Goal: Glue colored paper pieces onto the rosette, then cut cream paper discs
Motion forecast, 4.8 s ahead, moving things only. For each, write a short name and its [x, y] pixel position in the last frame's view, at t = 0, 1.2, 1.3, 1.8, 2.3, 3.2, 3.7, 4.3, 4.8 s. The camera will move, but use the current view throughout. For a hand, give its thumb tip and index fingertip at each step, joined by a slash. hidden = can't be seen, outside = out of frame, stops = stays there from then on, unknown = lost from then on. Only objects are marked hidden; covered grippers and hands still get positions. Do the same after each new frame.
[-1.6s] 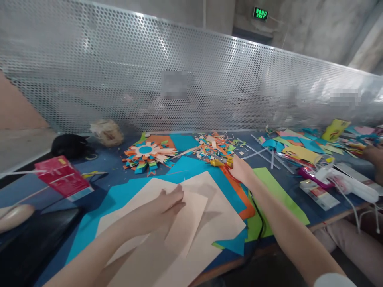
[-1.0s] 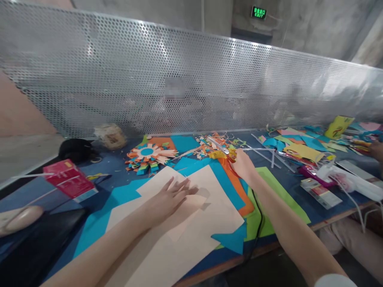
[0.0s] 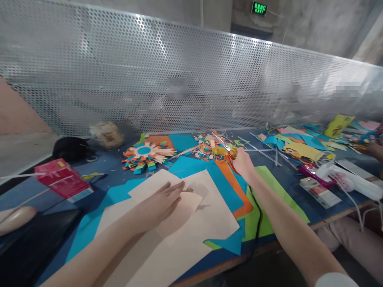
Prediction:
red-handled scissors: [229, 153] [227, 157] [226, 155] [210, 176] [209, 182] [210, 176] [206, 184] stops
small cream paper piece: [180, 210] [181, 165] [170, 156] [153, 162] [149, 164] [165, 169] [162, 166] [165, 170] [175, 178]
left hand: [176, 199]/[189, 191] [173, 165]/[171, 170] [168, 162]/[163, 166] [156, 170]/[157, 171] [156, 171]/[154, 170] [169, 179]/[172, 180] [166, 179]/[169, 182] [172, 186]/[175, 185] [173, 187]/[170, 192]
right hand: [231, 158]/[234, 154] [228, 159]/[231, 156] [228, 158]/[232, 154] [201, 181]/[210, 175] [198, 186]/[210, 183] [200, 182]/[206, 180] [194, 190]/[204, 187] stops

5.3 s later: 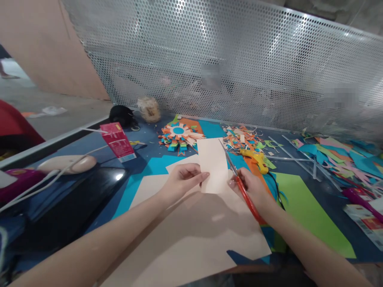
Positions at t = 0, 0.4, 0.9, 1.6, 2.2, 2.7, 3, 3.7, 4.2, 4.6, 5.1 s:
red-handled scissors: [239, 180] [239, 179] [239, 179] [240, 180] [240, 178] [242, 176] stops
small cream paper piece: [213, 165] [212, 163] [212, 163] [214, 165] [214, 164] [209, 155] [210, 156] [209, 156] [210, 157] [208, 156] [205, 155]
left hand: [214, 175]/[205, 182] [210, 173]/[201, 182] [209, 171]/[200, 182] [210, 173]/[203, 183] [212, 172]/[202, 181] [203, 160]/[200, 164] [204, 162]/[202, 163] [202, 159]/[200, 154] [201, 159]/[200, 153] [198, 157]/[199, 150] [191, 151]/[193, 148]
right hand: [226, 181]/[235, 184] [228, 182]/[237, 184] [227, 182]/[236, 185] [228, 181]/[239, 184] [228, 179]/[240, 183] [231, 176]/[242, 182] [231, 175]/[242, 182] [232, 174]/[244, 181] stops

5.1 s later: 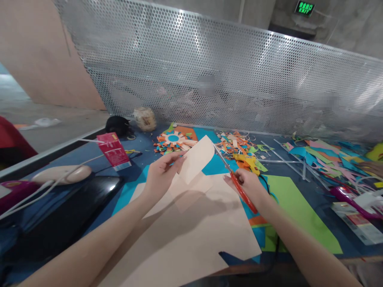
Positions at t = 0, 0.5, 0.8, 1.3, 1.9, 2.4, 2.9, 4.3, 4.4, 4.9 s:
red-handled scissors: [233, 177] [234, 176] [233, 177] [233, 176] [233, 176] [232, 177] [230, 177] [227, 182] stops
small cream paper piece: [197, 160] [198, 161] [197, 160] [198, 162] [196, 163] [193, 161] [191, 158] [189, 151] [187, 153] [181, 151]
left hand: [184, 157]/[186, 154] [186, 160]/[188, 157] [183, 157]/[185, 152] [184, 158]/[187, 157] [182, 158]/[185, 158] [187, 160]/[184, 148] [181, 152]/[180, 152] [192, 162]/[187, 159] [194, 164]/[191, 160] [196, 164]/[189, 168]
right hand: [224, 178]/[237, 184] [224, 179]/[236, 184] [223, 179]/[237, 184] [223, 179]/[236, 183] [223, 181]/[236, 184] [222, 181]/[236, 186] [221, 182]/[235, 187] [219, 186]/[231, 190] stops

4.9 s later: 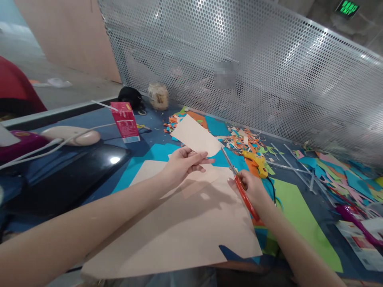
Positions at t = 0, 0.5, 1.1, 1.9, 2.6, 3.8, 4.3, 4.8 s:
small cream paper piece: [196, 136] [196, 142] [198, 141] [198, 131] [197, 139] [208, 153] [200, 137] [202, 141]
left hand: [209, 153]/[200, 156] [211, 157]/[211, 160] [211, 158]/[209, 161] [208, 151]/[198, 154] [204, 148]/[199, 156] [208, 155]/[201, 158] [205, 148]/[200, 150] [206, 150]/[202, 156]
right hand: [227, 180]/[239, 185] [227, 181]/[238, 185] [228, 180]/[239, 185] [229, 180]/[240, 186] [231, 178]/[239, 183] [230, 179]/[234, 181] [224, 185]/[229, 182] [225, 183]/[231, 181]

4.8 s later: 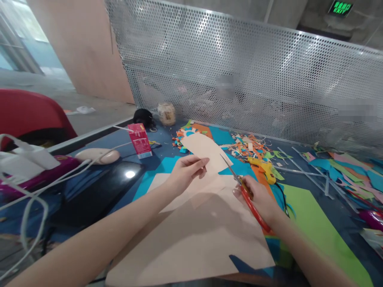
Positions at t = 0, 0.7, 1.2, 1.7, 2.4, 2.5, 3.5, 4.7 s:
left hand: [211, 160]/[207, 166] [215, 164]/[212, 171] [216, 169]/[215, 171] [214, 166]/[212, 171] [209, 160]/[203, 167] [209, 162]/[204, 168] [207, 155]/[202, 155] [209, 159]/[205, 159]
right hand: [232, 191]/[237, 189] [233, 188]/[242, 191] [234, 188]/[244, 191] stops

